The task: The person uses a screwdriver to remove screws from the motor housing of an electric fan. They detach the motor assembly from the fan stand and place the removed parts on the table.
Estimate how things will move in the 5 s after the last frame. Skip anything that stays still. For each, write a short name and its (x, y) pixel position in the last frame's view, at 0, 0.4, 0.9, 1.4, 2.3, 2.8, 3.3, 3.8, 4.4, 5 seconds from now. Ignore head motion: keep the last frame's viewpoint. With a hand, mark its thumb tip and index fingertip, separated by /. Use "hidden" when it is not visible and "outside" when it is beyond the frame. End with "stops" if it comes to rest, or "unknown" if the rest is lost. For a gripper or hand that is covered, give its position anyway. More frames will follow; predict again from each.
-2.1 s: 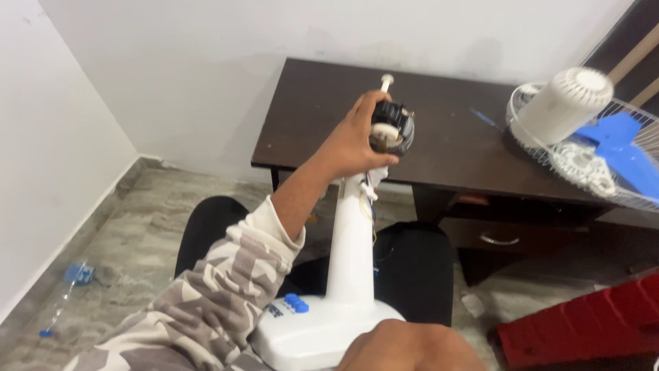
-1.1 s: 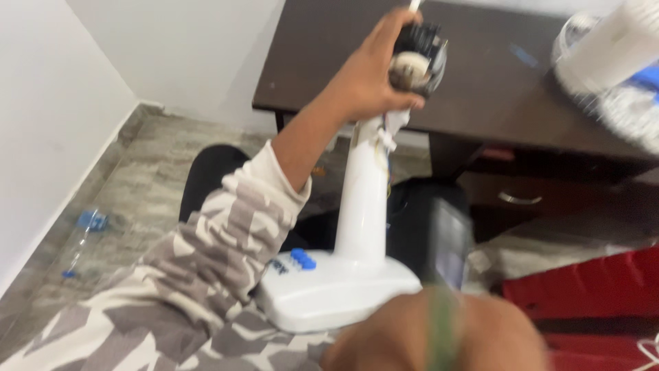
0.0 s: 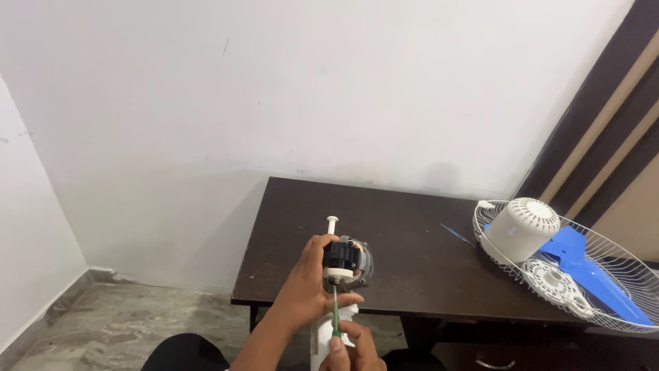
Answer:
white fan stand with exposed motor: (345, 266) (362, 281) (391, 290) (391, 290) (391, 289) (385, 283) (379, 278) (358, 272) (362, 271) (346, 273)
green-handled screwdriver: (336, 322) (354, 336) (381, 358) (387, 356) (392, 357) (392, 343) (385, 335) (377, 332) (381, 332) (375, 322)
left hand: (363, 302)/(337, 244) (374, 317)/(359, 254) (394, 322)/(403, 275) (397, 320)/(402, 271) (396, 320)/(402, 269) (395, 313)/(393, 264) (387, 309)/(385, 258) (373, 298)/(363, 248) (377, 292)/(375, 253) (362, 294)/(368, 251)
right hand: (337, 334)/(339, 325) (357, 350)/(355, 338) (387, 363)/(377, 353) (390, 361)/(382, 354) (398, 368)/(389, 359) (393, 348)/(392, 346) (382, 346)/(388, 350) (382, 340)/(381, 340) (377, 334)/(383, 327) (376, 320)/(374, 316)

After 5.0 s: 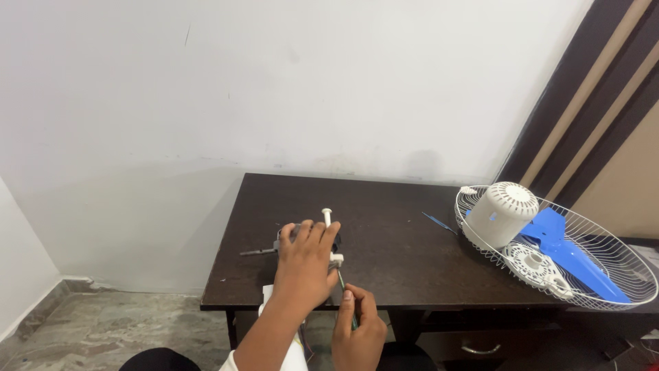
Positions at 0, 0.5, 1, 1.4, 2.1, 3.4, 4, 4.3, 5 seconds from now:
white fan stand with exposed motor: (313, 249) (305, 249) (306, 250) (307, 251) (303, 247) (300, 243) (304, 242) (305, 245) (312, 243)
green-handled screwdriver: (347, 295) (338, 295) (334, 310) (336, 301) (328, 300) (330, 287) (332, 287) (335, 290) (338, 290)
left hand: (332, 269)/(334, 224) (331, 263)/(334, 229) (322, 273)/(332, 232) (321, 274)/(320, 226) (319, 269)/(313, 230) (316, 260)/(312, 221) (317, 263)/(318, 222) (319, 265)/(325, 226) (322, 266)/(327, 225)
right hand: (348, 292)/(347, 289) (336, 299)/(345, 292) (338, 314)/(338, 309) (339, 308)/(336, 296) (335, 308)/(316, 306) (329, 287)/(323, 281) (340, 285)/(328, 299) (334, 290)/(331, 288) (345, 296)/(331, 292)

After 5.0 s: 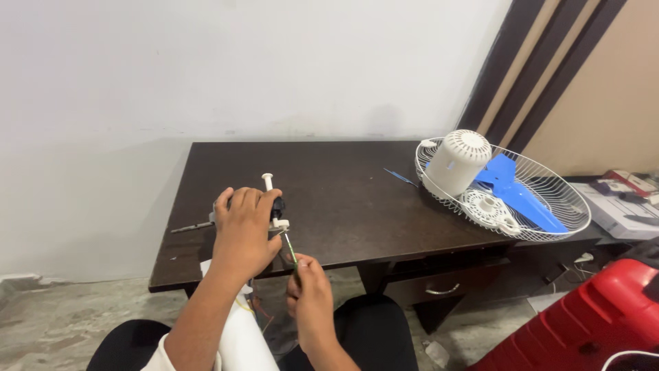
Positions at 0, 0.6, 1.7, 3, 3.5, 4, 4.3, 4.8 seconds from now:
right hand: (303, 264)/(288, 262) (293, 257)/(287, 257) (288, 262)/(286, 268) (300, 260)/(298, 262) (288, 266)/(269, 275) (278, 268)/(272, 279) (284, 268)/(283, 281) (302, 256)/(292, 274)

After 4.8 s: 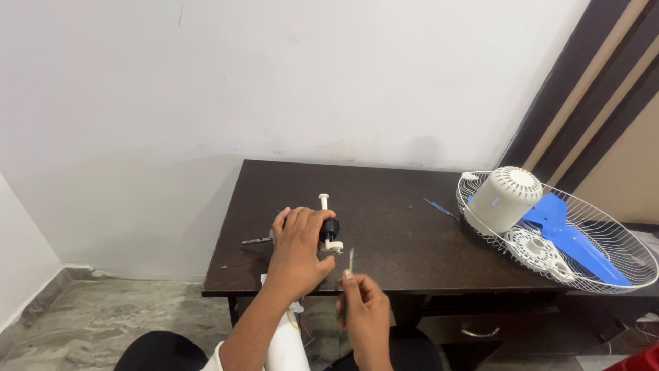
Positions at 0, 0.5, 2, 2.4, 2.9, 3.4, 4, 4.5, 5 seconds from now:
green-handled screwdriver: (350, 275) (341, 289) (344, 284) (340, 281) (342, 285) (340, 282) (338, 287) (339, 292) (346, 289)
right hand: (349, 272)/(338, 288) (352, 291)/(332, 292) (352, 283)/(331, 287) (340, 280)/(326, 277) (350, 288)/(327, 284) (342, 285)/(332, 275) (340, 295)/(331, 286) (340, 295)/(329, 290) (351, 298)/(338, 287)

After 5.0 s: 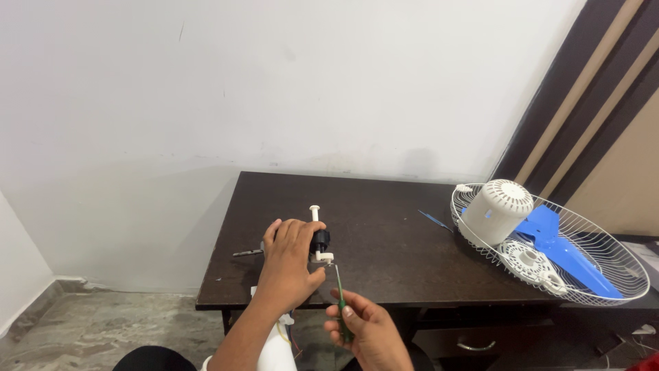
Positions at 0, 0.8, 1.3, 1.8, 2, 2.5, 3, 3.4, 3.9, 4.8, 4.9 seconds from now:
green-handled screwdriver: (341, 299) (333, 302) (332, 303) (332, 303) (333, 302) (334, 302) (335, 303) (333, 302) (333, 301) (325, 302) (324, 301)
right hand: (346, 308)/(333, 297) (335, 310)/(326, 300) (335, 313)/(325, 301) (333, 307)/(324, 300) (334, 307)/(326, 300) (335, 306)/(327, 300) (336, 306)/(329, 297) (336, 307)/(327, 300) (332, 306)/(323, 300) (324, 308)/(306, 309) (322, 306)/(305, 308)

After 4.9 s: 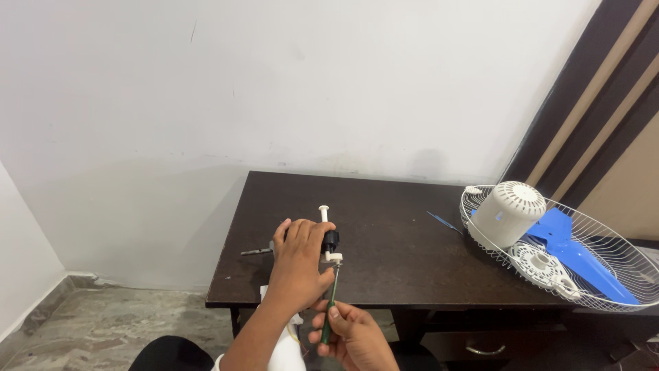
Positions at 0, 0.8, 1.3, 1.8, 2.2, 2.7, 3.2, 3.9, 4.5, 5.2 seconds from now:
green-handled screwdriver: (332, 301) (343, 297) (339, 295) (342, 297) (342, 292) (345, 292) (345, 290) (346, 290) (355, 287) (351, 292)
right hand: (330, 307)/(313, 308) (351, 298)/(333, 303) (336, 298)/(329, 300) (355, 299)/(335, 305) (346, 292)/(331, 298) (357, 291)/(338, 297) (344, 292)/(344, 291) (344, 293)/(345, 290) (353, 287)/(349, 290) (345, 294)/(347, 294)

